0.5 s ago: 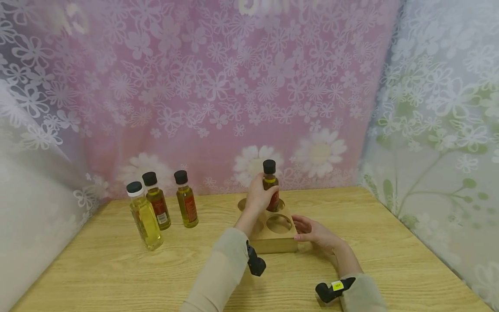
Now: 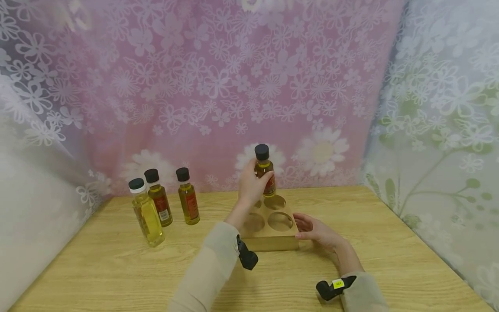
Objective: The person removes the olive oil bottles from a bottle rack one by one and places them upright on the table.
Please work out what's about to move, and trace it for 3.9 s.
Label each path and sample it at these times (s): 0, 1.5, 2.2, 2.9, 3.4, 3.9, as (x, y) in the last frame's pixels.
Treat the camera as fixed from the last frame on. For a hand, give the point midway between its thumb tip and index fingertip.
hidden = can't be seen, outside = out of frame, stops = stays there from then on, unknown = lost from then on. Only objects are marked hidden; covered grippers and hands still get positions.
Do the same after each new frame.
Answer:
olive oil bottle with red label and black cap: (265, 173) (197, 194) (187, 208) (181, 215) stops
left hand: (274, 165) (206, 184) (196, 196) (189, 202) (187, 203) (182, 201)

